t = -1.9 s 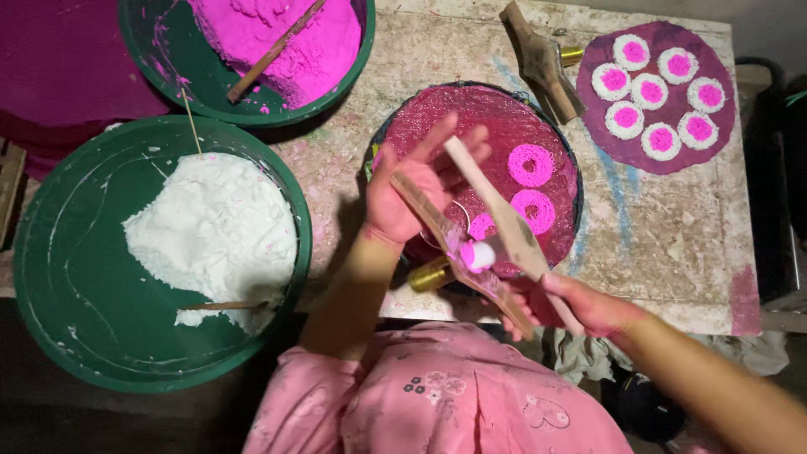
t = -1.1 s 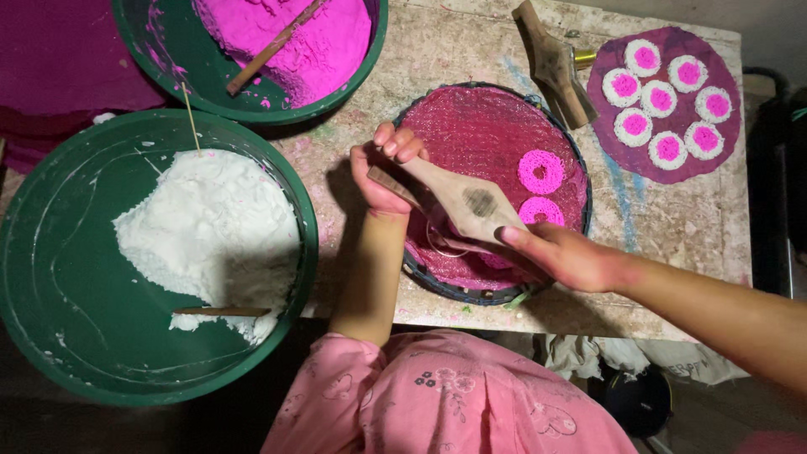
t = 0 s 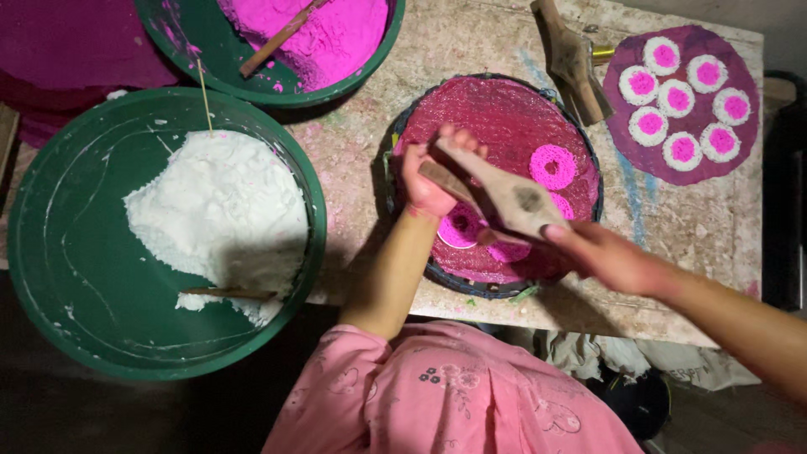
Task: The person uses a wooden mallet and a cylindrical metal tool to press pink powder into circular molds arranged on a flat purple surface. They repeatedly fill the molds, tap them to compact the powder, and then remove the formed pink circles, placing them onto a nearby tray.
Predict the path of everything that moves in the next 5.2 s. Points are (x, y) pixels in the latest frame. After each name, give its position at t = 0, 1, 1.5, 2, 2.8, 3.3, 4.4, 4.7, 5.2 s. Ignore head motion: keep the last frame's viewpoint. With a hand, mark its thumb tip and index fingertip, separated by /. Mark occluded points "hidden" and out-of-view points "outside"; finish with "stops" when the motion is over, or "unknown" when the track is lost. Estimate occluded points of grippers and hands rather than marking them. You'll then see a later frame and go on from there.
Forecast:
wooden dough press with brass cylinder: (512, 207) (668, 237) (641, 231) (493, 214) (472, 182) (448, 182) (641, 204) (664, 233) (473, 332)
thin white ring mold: (459, 224) (459, 224) (436, 194) (439, 208) (439, 208) (439, 208) (464, 182) (493, 180) (495, 179)
left hand: (422, 147)/(444, 138) (396, 178)/(376, 140) (432, 223)/(431, 217) (374, 138)/(453, 126) (371, 127)/(388, 140) (344, 117)/(365, 134) (454, 215)/(458, 148) (482, 212)/(505, 141) (504, 354)/(532, 330)
right hand: (554, 230)/(553, 249) (717, 300)/(629, 263) (688, 290)/(607, 249) (547, 240)/(522, 272) (499, 199)/(510, 207) (474, 200)/(481, 204) (678, 254)/(607, 228) (695, 285)/(625, 259) (562, 339)/(599, 298)

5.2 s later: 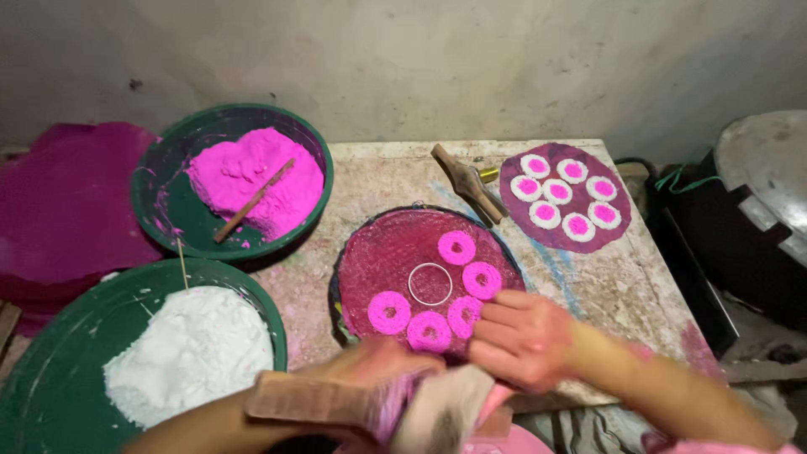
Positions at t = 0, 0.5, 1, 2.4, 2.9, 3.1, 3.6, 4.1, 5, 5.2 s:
wooden dough press with brass cylinder: (403, 406) (321, 404) (217, 232) (229, 203) (229, 199) (235, 200) (243, 214) (236, 205) (223, 203) (230, 202)
pink-stained wooden spatula: (255, 199) (255, 199) hidden hidden (324, 211) (318, 184) (296, 185) (288, 185) (283, 152) (281, 170)
left hand: (431, 419)/(453, 394) (283, 403)/(285, 400) (233, 259)/(247, 261) (252, 203)/(224, 191) (250, 198)/(224, 184) (258, 203)/(233, 179) (264, 220)/(250, 197) (263, 204)/(243, 179) (246, 201)/(229, 171) (263, 204)/(243, 171)
right hand: (478, 395)/(490, 351) (395, 406)/(420, 383) (258, 142)/(227, 119) (321, 214)/(326, 212) (338, 207)/(317, 210) (329, 185)/(311, 184) (282, 203)/(271, 195) (274, 200)/(273, 196) (300, 159)/(295, 157) (270, 183)/(272, 180)

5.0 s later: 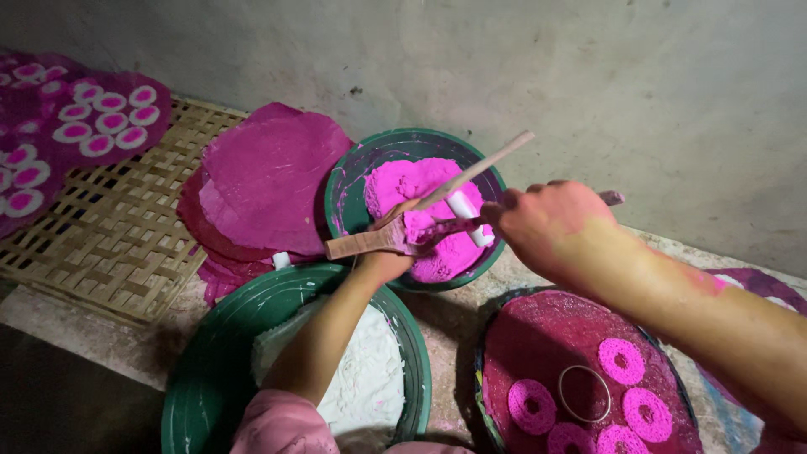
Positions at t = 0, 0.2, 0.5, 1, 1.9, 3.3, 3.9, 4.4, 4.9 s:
wooden dough press with brass cylinder: (403, 230) (410, 231) (402, 222) (413, 206) (493, 254) outside outside (670, 430) (615, 390)
pink-stained wooden spatula: (504, 217) (490, 230) (502, 232) (468, 225) (430, 237) stops
left hand: (424, 235)/(420, 203) (438, 243)/(433, 207) (424, 234)/(411, 207) (431, 217)/(414, 183) (473, 304)/(499, 294) (563, 418)/(574, 403) (579, 360)/(620, 343) (576, 346)/(595, 328) (527, 310)/(538, 305)
right hand: (526, 233)/(515, 226) (478, 242)/(479, 238) (514, 245)/(513, 237) (485, 260)/(477, 240) (554, 213)/(548, 170) outside outside outside (667, 422)/outside

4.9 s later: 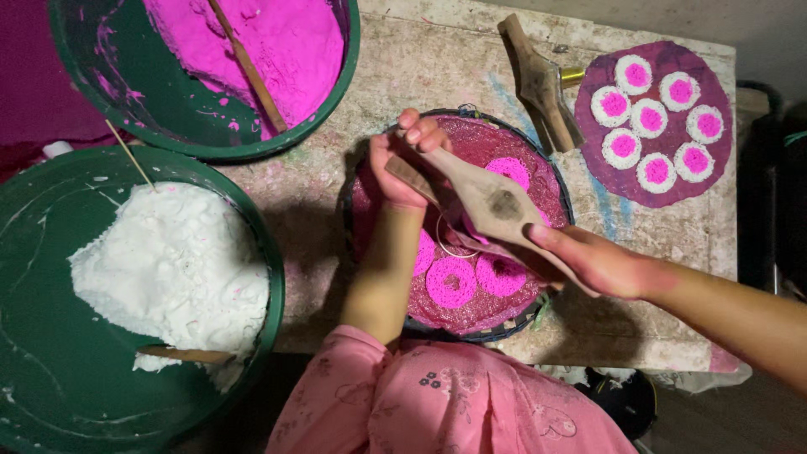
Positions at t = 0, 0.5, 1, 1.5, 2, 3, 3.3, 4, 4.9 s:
wooden dough press with brass cylinder: (489, 208) (507, 206) (477, 208) (646, 237) (670, 279) (648, 274) (605, 265) (584, 277) (445, 260)
thin white ring mold: (459, 233) (459, 233) (459, 233) (467, 225) (466, 226) (395, 185) (405, 230) (435, 272) (431, 281)
left hand: (391, 138)/(403, 129) (413, 132)/(433, 127) (390, 135)/(405, 130) (482, 229)/(456, 178) (480, 240)/(459, 171) (361, 215)/(352, 187) (397, 264)/(399, 248) (438, 311)/(439, 298) (313, 191)/(348, 206)
right hand: (537, 229)/(528, 275) (546, 232)/(539, 252) (520, 235)/(512, 267) (711, 302)/(640, 274) (715, 354)/(634, 307) (686, 353)/(614, 297) (646, 338)/(577, 293) (622, 346)/(566, 308) (484, 281)/(489, 293)

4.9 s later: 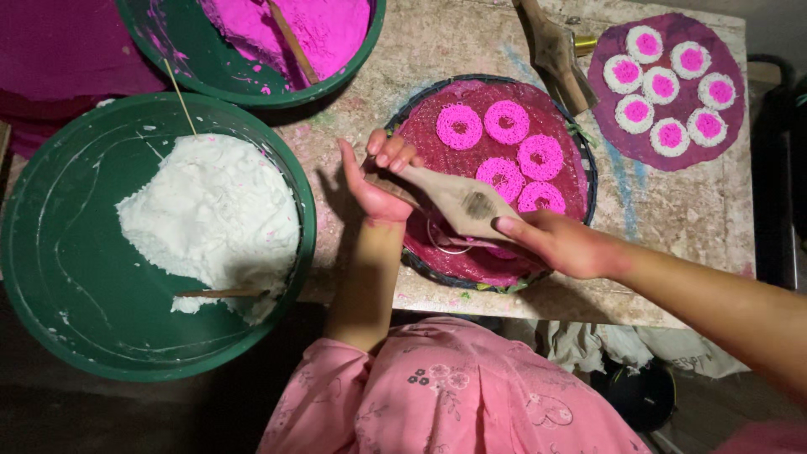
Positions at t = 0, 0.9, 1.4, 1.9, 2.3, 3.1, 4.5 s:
wooden dough press with brass cylinder: (464, 207) (462, 212) (593, 193) (635, 215) (609, 207) (455, 157) (536, 96)
thin white ring mold: (450, 231) (450, 231) (455, 228) (446, 174) stops
left hand: (340, 141)/(373, 156) (360, 146)/(380, 162) (460, 257)/(453, 183) (451, 203)/(437, 133) (456, 173)/(434, 124) (343, 112)/(373, 127) (466, 190)/(432, 138)
right hand: (503, 222)/(506, 245) (496, 228)/(496, 242) (655, 228)/(603, 249) (692, 256)/(608, 251) (658, 241)/(589, 249) (488, 157)/(494, 178) (582, 122)/(576, 158)

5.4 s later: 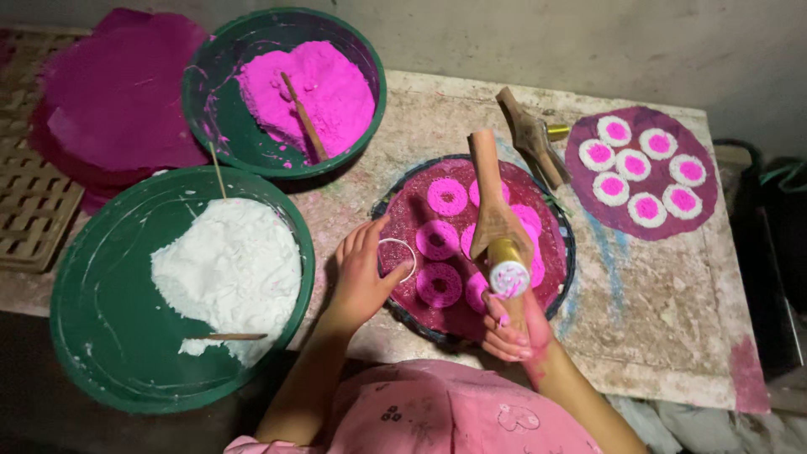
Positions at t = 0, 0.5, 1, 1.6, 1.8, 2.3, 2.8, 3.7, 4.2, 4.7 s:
wooden dough press with brass cylinder: (501, 240) (342, 272) (274, 398) (317, 239) (340, 235) (335, 253) (334, 253) (303, 215) (299, 238) (283, 207)
left hand: (411, 265)/(386, 217) (328, 317)/(309, 250) (277, 385)/(300, 362) (278, 246)/(292, 238) (313, 265)/(334, 267) (342, 298)/(342, 297) (344, 297)/(341, 299) (311, 253)/(327, 247) (311, 273)/(321, 257) (306, 229)/(297, 211)
right hand: (524, 270)/(507, 318) (404, 309)/(405, 287) (319, 389)/(341, 343) (438, 292)/(436, 262) (461, 209)/(444, 199) (438, 291)/(407, 273) (411, 276)/(405, 252) (369, 283)/(369, 274) (448, 255)/(435, 239) (441, 224)/(443, 209)

